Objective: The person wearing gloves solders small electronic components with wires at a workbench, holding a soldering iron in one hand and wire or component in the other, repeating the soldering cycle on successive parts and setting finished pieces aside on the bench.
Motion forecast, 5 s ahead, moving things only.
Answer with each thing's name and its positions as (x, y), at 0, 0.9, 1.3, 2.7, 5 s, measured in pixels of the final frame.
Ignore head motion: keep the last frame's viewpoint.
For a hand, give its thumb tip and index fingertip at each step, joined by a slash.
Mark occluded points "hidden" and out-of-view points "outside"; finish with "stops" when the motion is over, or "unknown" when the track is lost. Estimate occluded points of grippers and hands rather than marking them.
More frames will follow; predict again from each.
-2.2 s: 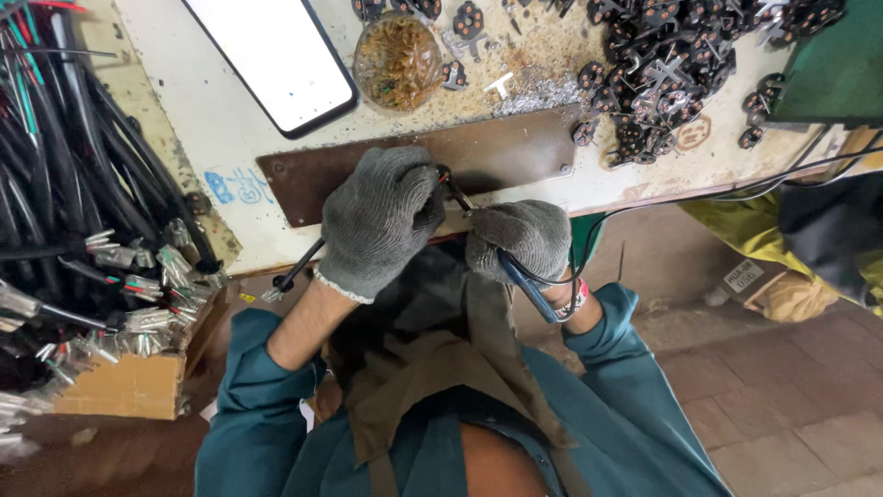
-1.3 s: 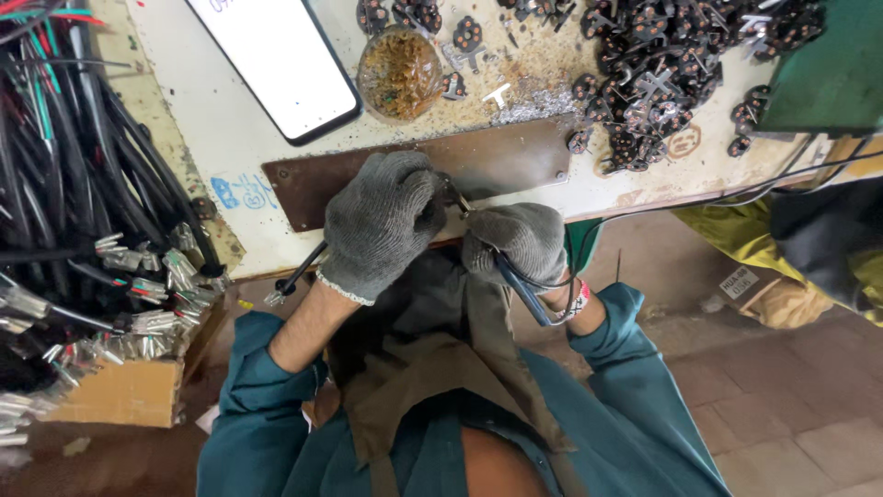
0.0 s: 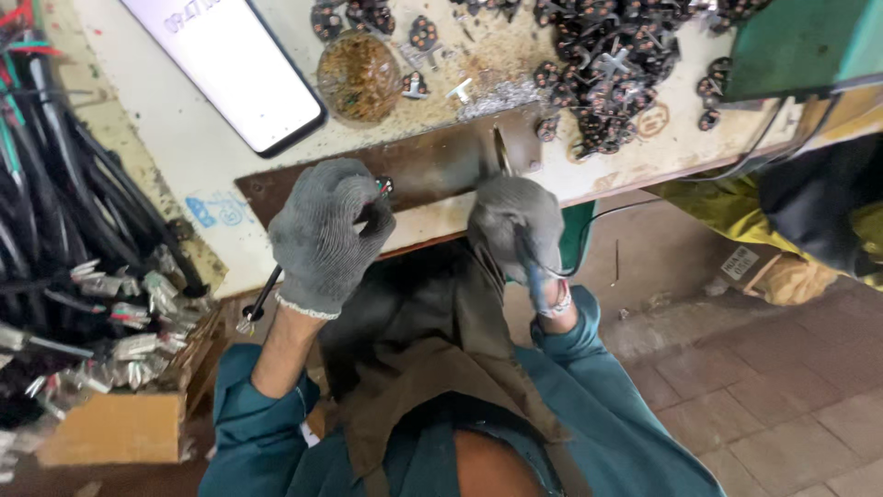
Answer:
soldering iron with blue handle: (523, 237) (481, 219) (538, 229) (529, 249) (533, 226)
black cable with colored wires: (275, 276) (277, 273) (292, 270) hidden hidden
small round black connector: (385, 185) (388, 183) (415, 189) hidden hidden
small round black connector: (546, 128) (446, 155) stops
left hand: (378, 205)/(369, 194) (379, 197)/(374, 190) (403, 202)/(397, 195) (734, 117)/(848, 30) unknown
right hand: (487, 203)/(488, 196) (453, 183)/(451, 162) (476, 210)/(504, 169) (502, 166)/(536, 161) (517, 179)/(504, 159)

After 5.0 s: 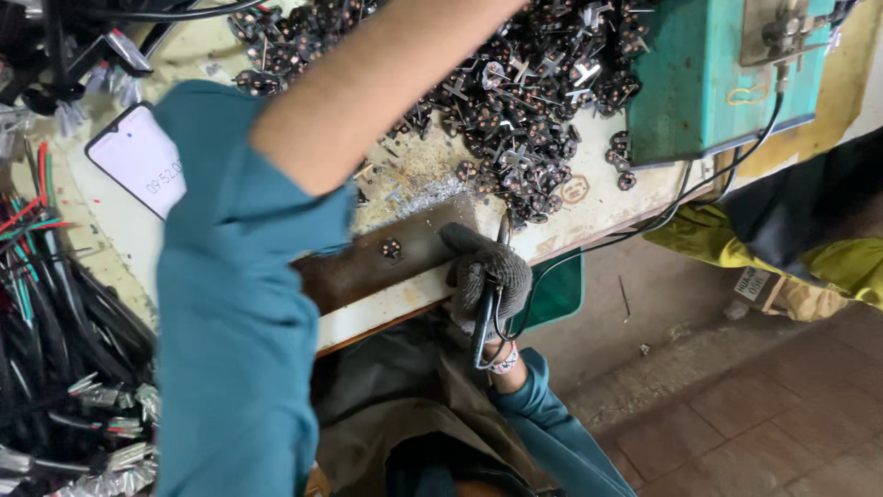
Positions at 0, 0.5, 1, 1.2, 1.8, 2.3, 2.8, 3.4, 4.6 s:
soldering iron with blue handle: (490, 293) (487, 289) (491, 316) (493, 279) (496, 276) (423, 330) (456, 307) (453, 312) (459, 281)
black cable with colored wires: hidden hidden hidden hidden (9, 478) (373, 323) (365, 328) (367, 327) (314, 302)
right hand: (467, 253)/(456, 236) (470, 257)/(467, 251) (469, 246)/(470, 229) (460, 239)/(463, 230) (472, 234)/(481, 233) (394, 299)/(402, 292) (404, 317)/(403, 298) (391, 320)/(389, 306) (418, 260)/(434, 247)

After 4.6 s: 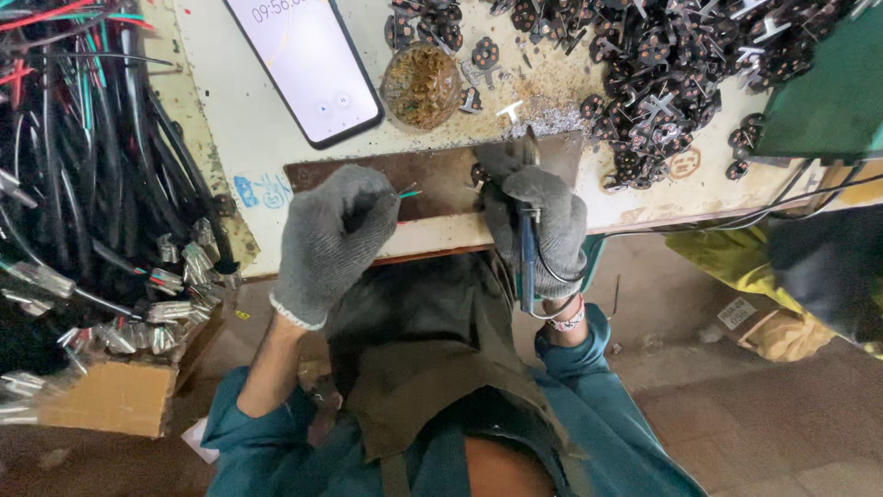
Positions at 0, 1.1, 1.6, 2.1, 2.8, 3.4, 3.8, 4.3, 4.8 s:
soldering iron with blue handle: (528, 228) (504, 275) (506, 268) (505, 268) (545, 241) (542, 246) (520, 248) (515, 258) (509, 255)
black cable with colored wires: (379, 207) (327, 263) (326, 262) (326, 263) (328, 261) (322, 264) (321, 269) (427, 223) (417, 221)
small round black connector: (480, 174) (449, 188) (448, 185) (448, 185) (449, 186) (444, 197) (445, 195) (448, 190) (443, 183)
left hand: (397, 196)/(389, 195) (444, 211)/(437, 196) (444, 204)/(435, 194) (445, 214)/(442, 192) (447, 212)/(444, 190) (445, 215)/(434, 201) (439, 211)/(426, 203) (438, 208)/(426, 207) (429, 220)/(426, 214)
right hand: (487, 196)/(516, 184) (473, 256)/(476, 237) (479, 236)/(484, 231) (475, 241)/(482, 233) (522, 228)/(532, 207) (501, 220)/(526, 207) (461, 215)/(486, 217) (456, 239)/(463, 230) (446, 238)/(474, 215)

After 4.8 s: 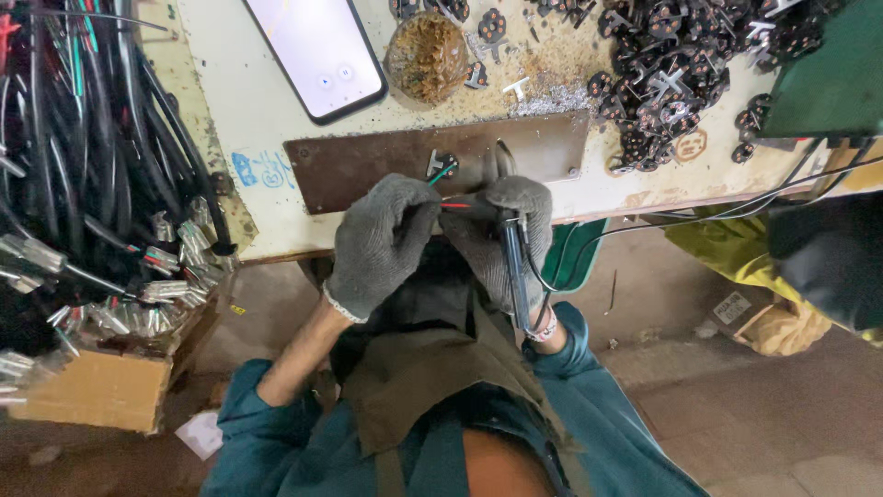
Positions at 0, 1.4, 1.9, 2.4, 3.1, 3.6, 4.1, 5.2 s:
soldering iron with blue handle: (512, 240) (540, 222) (503, 229) (505, 229) (515, 256) (508, 268) (507, 266) (593, 201)
black cable with colored wires: (418, 204) (355, 67) (439, 195) (442, 195) (331, 256) stops
small round black connector: (446, 164) (350, 11) (459, 179) stops
left hand: (431, 204)/(428, 197) (406, 53)/(384, 52) (427, 214)/(430, 202) (448, 205)/(440, 193) (447, 192)/(441, 182) (446, 200)/(440, 193) stops
right hand: (448, 223)/(477, 199) (494, 191)/(506, 190) (454, 201)/(487, 187) (451, 220)/(485, 188) (481, 240)/(491, 231) (478, 249)/(481, 234) (479, 242)/(479, 232) (539, 127)/(576, 113)

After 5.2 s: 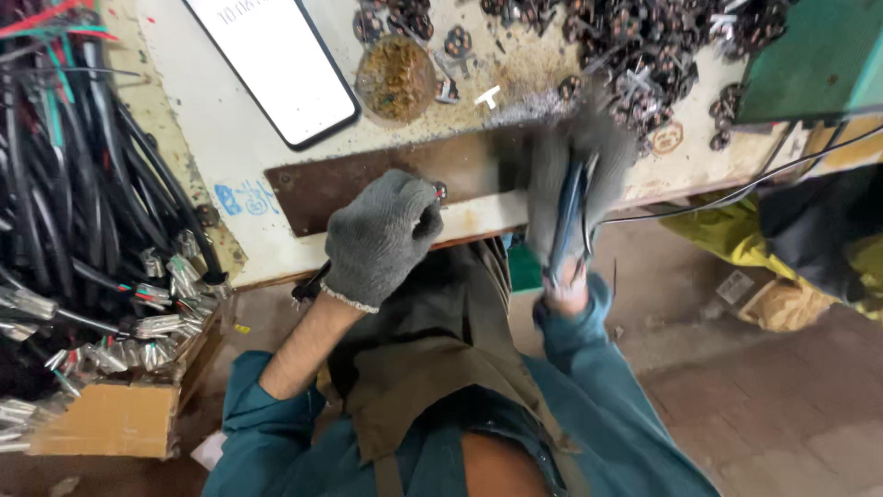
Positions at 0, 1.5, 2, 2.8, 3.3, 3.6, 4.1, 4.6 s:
soldering iron with blue handle: (574, 200) (532, 236) (498, 217) (525, 209) (520, 212) (490, 275) (555, 238) (512, 245)
black cable with colored wires: (320, 276) (314, 273) (368, 237) hidden hidden hidden hidden hidden
black cable with colored wires: hidden hidden hidden hidden hidden (444, 252) (448, 249) (409, 237)
small round black connector: (439, 191) (432, 189) (423, 199) hidden hidden hidden hidden hidden
left hand: (435, 208)/(428, 201) (426, 204)/(418, 199) (375, 235)/(368, 210) unknown
right hand: (515, 132)/(549, 116) (472, 205)/(486, 198) (450, 189)/(496, 167) (484, 181)/(514, 173) (494, 180)/(514, 169) (470, 232)/(464, 208) (497, 200)/(488, 198) (467, 223)/(492, 191)

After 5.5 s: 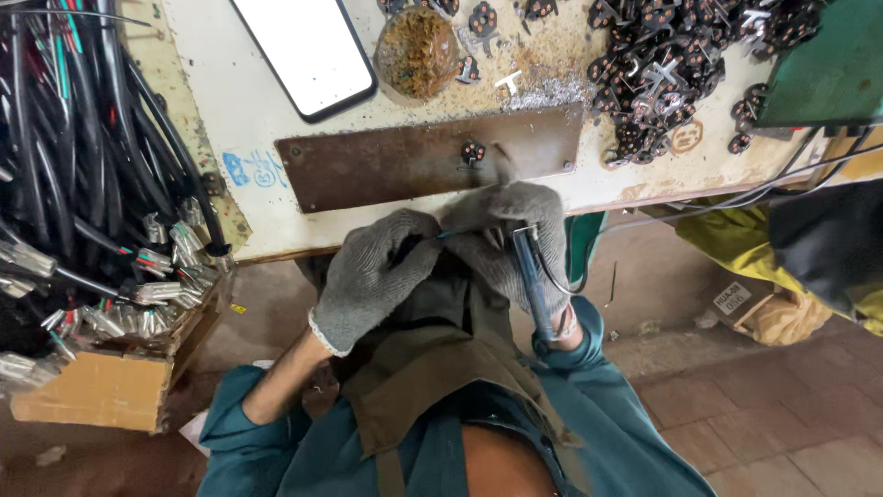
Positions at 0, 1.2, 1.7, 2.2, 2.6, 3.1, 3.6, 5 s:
soldering iron with blue handle: (524, 251) (524, 217) (523, 246) (501, 257) (507, 254) (512, 251) (503, 254) (480, 269)
black cable with colored wires: (421, 240) (389, 121) (412, 193) (322, 263) (331, 255) (330, 256) (328, 254) (327, 265)
small round black connector: (472, 152) (470, 159) (444, 167) (446, 167) (448, 167) (445, 167) (447, 168) (440, 166)
left hand: (429, 245)/(431, 230) (420, 92)/(402, 89) (434, 188)/(429, 172) (442, 190)/(435, 172) (445, 201)/(442, 174) (444, 198)/(441, 169) (442, 193)/(437, 177) (435, 179)/(427, 181)
right hand: (449, 237)/(455, 226) (474, 189)/(519, 179) (473, 235)/(490, 202) (476, 233)/(478, 225) (481, 223)/(481, 216) (478, 219)/(486, 212) (470, 228)/(476, 215) (443, 242)/(441, 226)

